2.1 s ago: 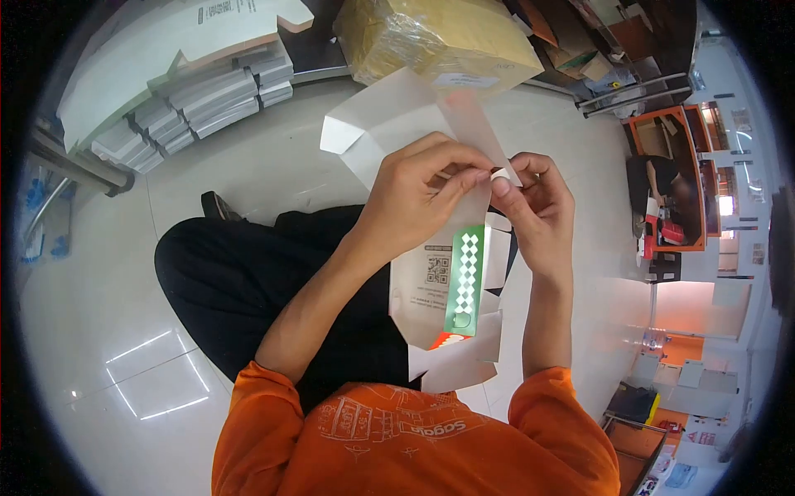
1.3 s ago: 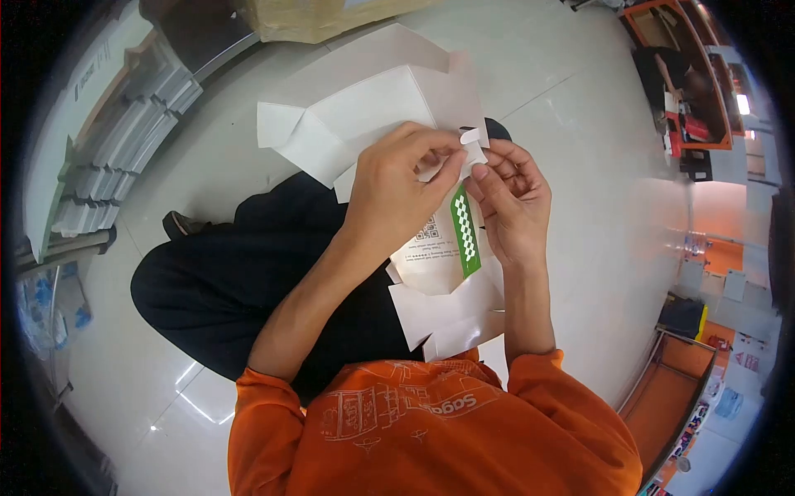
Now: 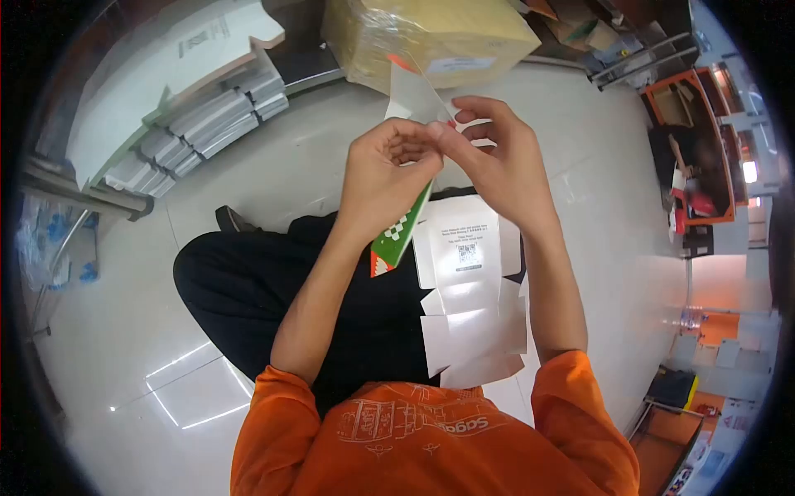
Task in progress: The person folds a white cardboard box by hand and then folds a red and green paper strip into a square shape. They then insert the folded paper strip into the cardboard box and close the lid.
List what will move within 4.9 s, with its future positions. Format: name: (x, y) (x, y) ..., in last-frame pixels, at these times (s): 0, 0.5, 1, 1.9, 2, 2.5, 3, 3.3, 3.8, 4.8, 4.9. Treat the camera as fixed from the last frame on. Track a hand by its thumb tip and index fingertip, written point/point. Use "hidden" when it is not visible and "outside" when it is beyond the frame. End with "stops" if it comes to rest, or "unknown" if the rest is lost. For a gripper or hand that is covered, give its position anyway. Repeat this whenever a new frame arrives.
printed multicolour cardboard food box: (407, 167) (423, 160) (427, 160) (434, 159) (435, 159) (434, 147) (455, 167) (452, 190) (449, 200) (464, 212) (465, 207)
left hand: (443, 146)/(434, 133) (439, 144)/(437, 131) (451, 150)/(455, 127) (463, 150)/(464, 126) (459, 148)/(461, 125) (448, 138)/(451, 123) (481, 165)/(489, 140) (406, 101)/(438, 112) (424, 116)/(435, 123) (476, 161)/(470, 149) (475, 162)/(470, 149)
right hand: (452, 122)/(460, 104) (457, 114)/(458, 125) (466, 151)/(474, 144) (469, 151)/(469, 140) (470, 151)/(468, 136) (463, 142)/(461, 135) (484, 168)/(478, 120) (486, 182)/(465, 147) (476, 188)/(472, 169) (491, 150)/(488, 137) (489, 151)/(487, 141)

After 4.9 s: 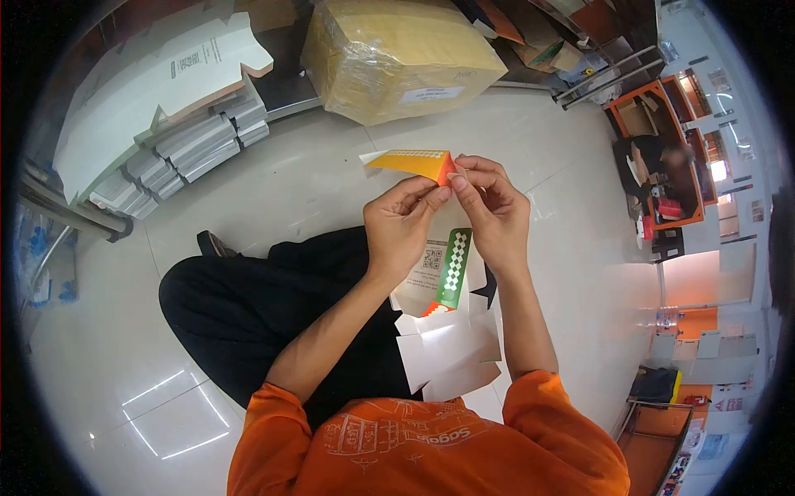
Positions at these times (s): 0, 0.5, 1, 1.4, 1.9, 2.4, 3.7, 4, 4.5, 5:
printed multicolour cardboard food box: (435, 229) (435, 224) (436, 215) (439, 213) (434, 209) (436, 204) (445, 233) (434, 220) (431, 199) (423, 167)
left hand: (443, 188)/(439, 177) (443, 192)/(437, 177) (448, 193)/(450, 180) (451, 194)/(452, 183) (447, 197)/(450, 188) (446, 199)/(451, 191) (444, 231)/(455, 215) (463, 226)/(467, 205) (397, 147)/(414, 150) (432, 164)/(429, 145)
right hand: (456, 179)/(454, 170) (456, 191)/(459, 181) (460, 192)/(466, 183) (463, 200)/(466, 193) (464, 201)/(474, 196) (471, 203)/(478, 199) (461, 245)/(476, 182) (485, 227)/(482, 189) (491, 213)/(482, 189) (457, 218)/(462, 200)

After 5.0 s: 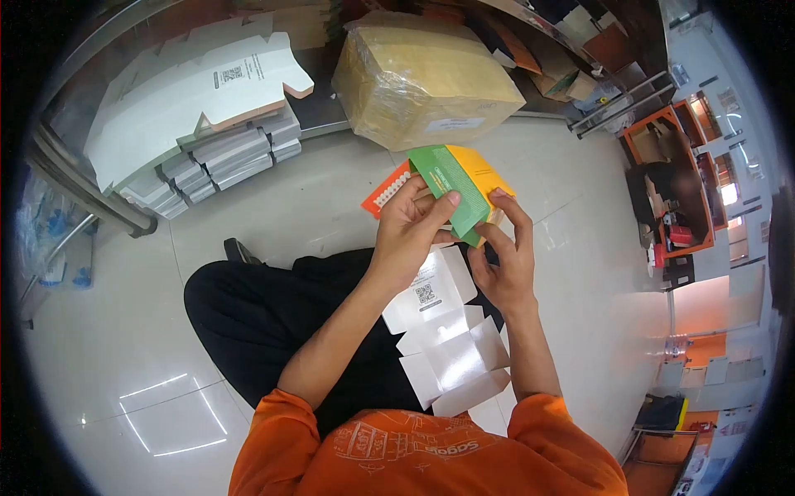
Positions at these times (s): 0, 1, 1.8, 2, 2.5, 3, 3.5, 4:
printed multicolour cardboard food box: (445, 192) (470, 214) (458, 208) (446, 209) (451, 193) (444, 207) (452, 214) (429, 207)
left hand: (453, 189)/(451, 173) (480, 243)/(477, 235) (446, 190)/(463, 187) (449, 199)/(458, 193) (477, 234)/(476, 219) (477, 230)/(476, 230) (484, 242)/(487, 239) (478, 232)/(485, 224)
right hand: (472, 238)/(477, 222) (508, 235)/(511, 237) (489, 252)/(498, 247) (485, 255)/(495, 249) (498, 226)/(494, 238) (487, 231)/(487, 234) (496, 244)/(500, 246) (490, 239)/(492, 231)

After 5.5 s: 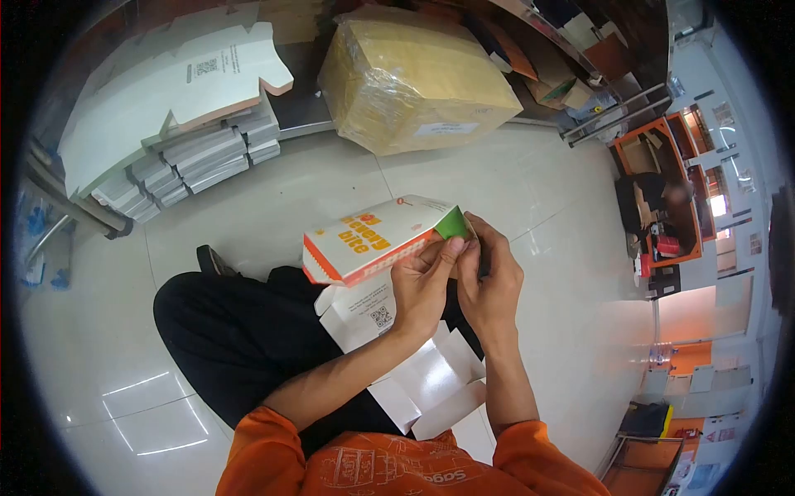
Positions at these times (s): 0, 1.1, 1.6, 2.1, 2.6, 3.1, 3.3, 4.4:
printed multicolour cardboard food box: (391, 238) (395, 242) (392, 252) (391, 248) (541, 67) outside outside hidden
left hand: (453, 234)/(458, 228) (455, 237)/(446, 213) (430, 244)/(428, 218) (413, 246)/(415, 220) (260, 203)/(276, 175) (232, 142)/(245, 132) (233, 141)/(248, 128) (304, 177)/(324, 149)
right hand: (465, 239)/(475, 219) (474, 238)/(479, 229) (465, 247)/(470, 237) (446, 241)/(467, 232) (527, 55)/(531, 46) outside outside unknown

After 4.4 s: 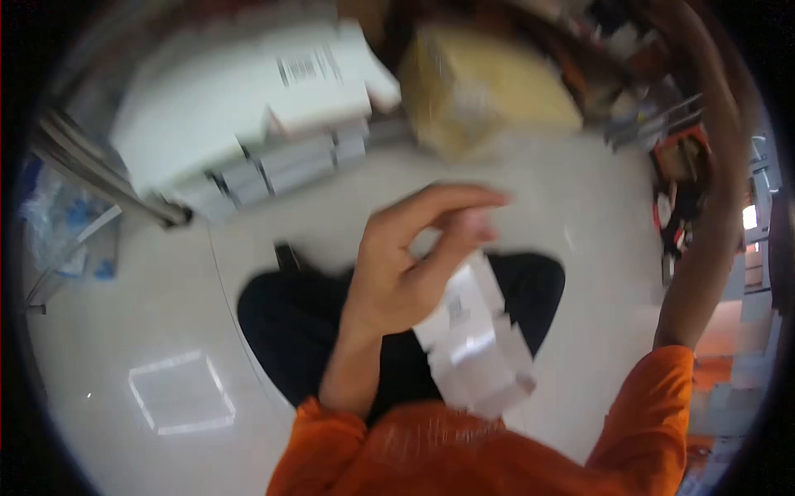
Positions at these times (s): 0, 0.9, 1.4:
flat white box blank with QR code: (470, 335) (467, 344) (509, 324)
left hand: (477, 218)/(493, 197) (466, 274)/(467, 258) (472, 265)/(468, 254)
right hand: (695, 26)/outside (536, 362)/(527, 362) (578, 333)/(593, 313)

